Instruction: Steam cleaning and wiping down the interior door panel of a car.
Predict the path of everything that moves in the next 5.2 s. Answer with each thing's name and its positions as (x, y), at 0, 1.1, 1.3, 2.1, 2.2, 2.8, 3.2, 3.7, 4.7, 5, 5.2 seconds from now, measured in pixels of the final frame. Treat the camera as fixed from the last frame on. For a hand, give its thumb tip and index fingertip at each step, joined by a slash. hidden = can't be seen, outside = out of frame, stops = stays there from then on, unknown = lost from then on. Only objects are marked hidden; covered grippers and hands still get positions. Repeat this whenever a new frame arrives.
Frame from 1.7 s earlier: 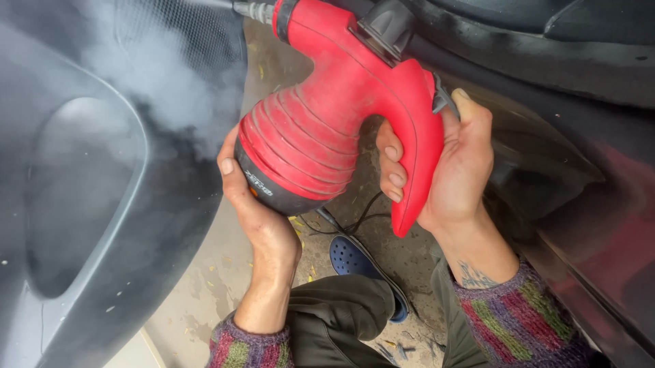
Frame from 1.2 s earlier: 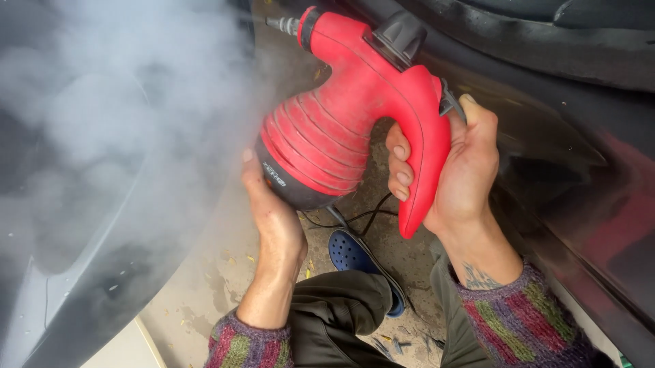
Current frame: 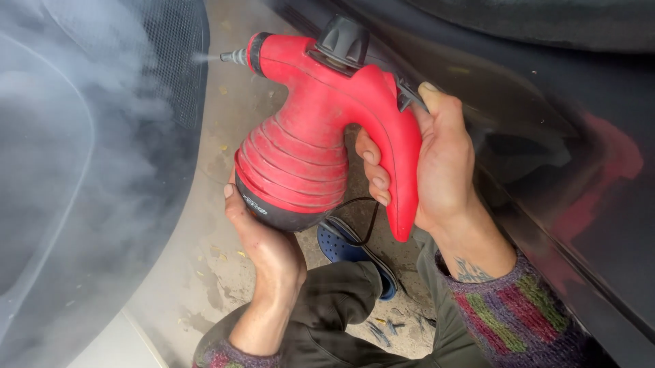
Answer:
red handheld steam cleaner: (317, 123) (315, 136) (313, 143) (319, 138) (315, 145) (312, 140) (311, 141) (311, 104) (276, 293) (116, 188) outside
left hand: (225, 189)/(248, 148) (239, 209)/(255, 165) (239, 222)/(250, 175) (246, 211)/(260, 169) (246, 221)/(258, 178) (237, 216)/(245, 167) (240, 220)/(251, 174) (205, 170)/(226, 129) outside/(217, 296) outside/(140, 280) outside/(100, 363)
right hand: (433, 86)/(372, 130) (434, 90)/(374, 135) (423, 97)/(363, 140) (431, 93)/(368, 131) (423, 97)/(366, 143) (436, 95)/(369, 135) (428, 93)/(360, 123) (452, 97)/(371, 134) unknown

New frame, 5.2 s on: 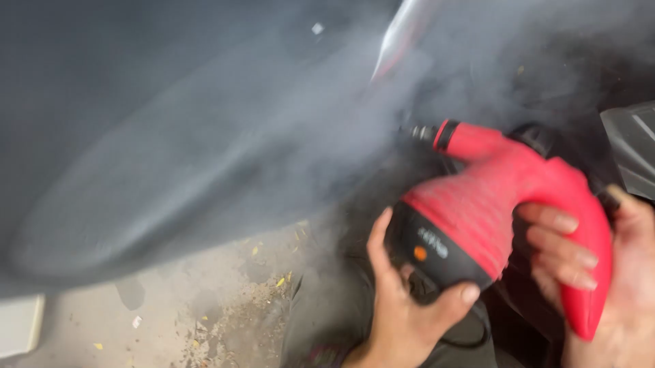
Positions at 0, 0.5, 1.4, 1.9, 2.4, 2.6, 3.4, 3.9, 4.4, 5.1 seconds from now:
red handheld steam cleaner: (489, 199) (523, 234) (534, 178) (437, 260) (463, 268) (457, 274) (428, 245) (422, 197) (374, 252) (536, 113)
left hand: (466, 301)/(388, 216) (551, 313)/(414, 220) (582, 303)/(441, 170) outside/(297, 311) outside/(318, 266) outside/(321, 276) (440, 269)/(387, 213) (453, 215)/(437, 168) (406, 288)/(370, 241) (592, 127)/(518, 85)
right hand: (609, 180)/(551, 190) (619, 239)/(584, 230) (599, 207)/(593, 202) (517, 244)/(501, 272) (556, 287)/(531, 286) (547, 287)/(519, 287) (465, 287)/(454, 280) (436, 212)/(429, 207) (391, 268)/(378, 267) (566, 142)/(550, 139)

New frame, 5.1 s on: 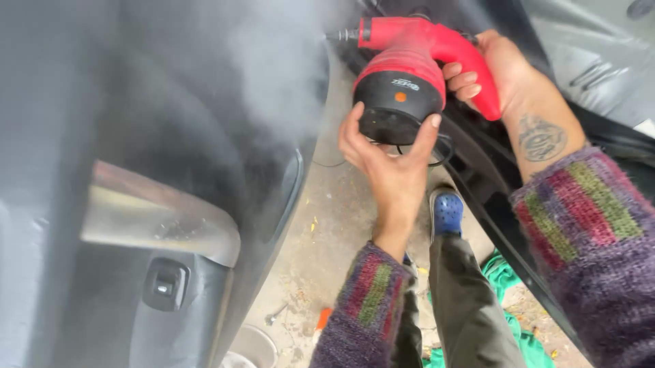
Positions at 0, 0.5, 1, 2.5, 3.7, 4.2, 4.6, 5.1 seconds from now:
red handheld steam cleaner: (407, 70) outside outside outside (272, 307) (260, 310) stops
left hand: (438, 122)/(359, 102) outside/(488, 35) outside/(415, 81) outside (281, 302)/(277, 303) outside outside outside
right hand: (467, 45)/(445, 57) outside outside outside (257, 335)/(249, 328) outside outside outside

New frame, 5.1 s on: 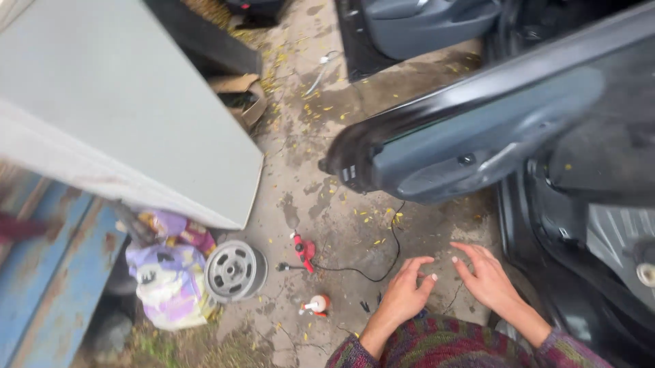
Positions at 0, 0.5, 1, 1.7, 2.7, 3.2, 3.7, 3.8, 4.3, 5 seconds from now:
blue microfiber cloth: hidden hidden hidden hidden hidden hidden outside (141, 28) (227, 233) outside
left hand: (433, 277)/(429, 259) (512, 262)/(518, 246) (500, 214)/(501, 198) (293, 290)/(284, 274) unknown
right hand: (455, 261)/(453, 242) (526, 255)/(531, 239) (510, 214)/(504, 193) (291, 268)/(273, 250) unknown

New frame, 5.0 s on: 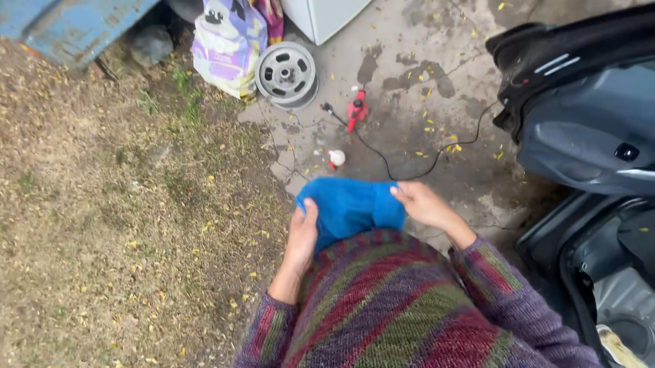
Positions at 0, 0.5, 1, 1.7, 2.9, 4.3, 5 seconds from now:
blue microfiber cloth: (350, 206) (290, 171) (179, 149) (180, 147) (116, 127) (127, 90) outside
left hand: (319, 200)/(328, 195) (207, 176)/(198, 163) (93, 156)/(100, 143) (73, 112)/(105, 110) (110, 136)/(89, 107) (127, 108)/(124, 123) outside
right hand: (388, 196)/(381, 197) (360, 122)/(358, 102) (249, 104)/(250, 95) (263, 104)/(274, 112) (115, 145)/(132, 77) (133, 109)/(140, 101) outside

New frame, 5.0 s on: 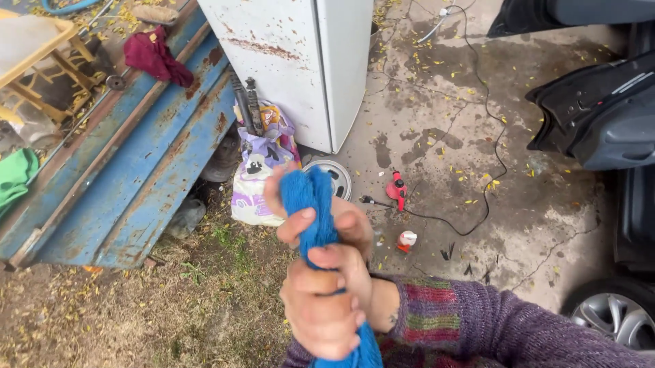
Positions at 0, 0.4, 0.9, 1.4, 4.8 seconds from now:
blue microfiber cloth: (322, 250) (327, 234) (325, 251) (311, 252) (335, 224)
left hand: (313, 228)/(313, 217) (320, 241)/(325, 219) (353, 271)/(349, 291) (301, 257)/(304, 276) (348, 236)/(341, 232)
right hand: (315, 252)/(341, 273) (340, 245)/(344, 242) (342, 270)/(342, 262) (301, 257)/(321, 248) (333, 218)/(336, 216)

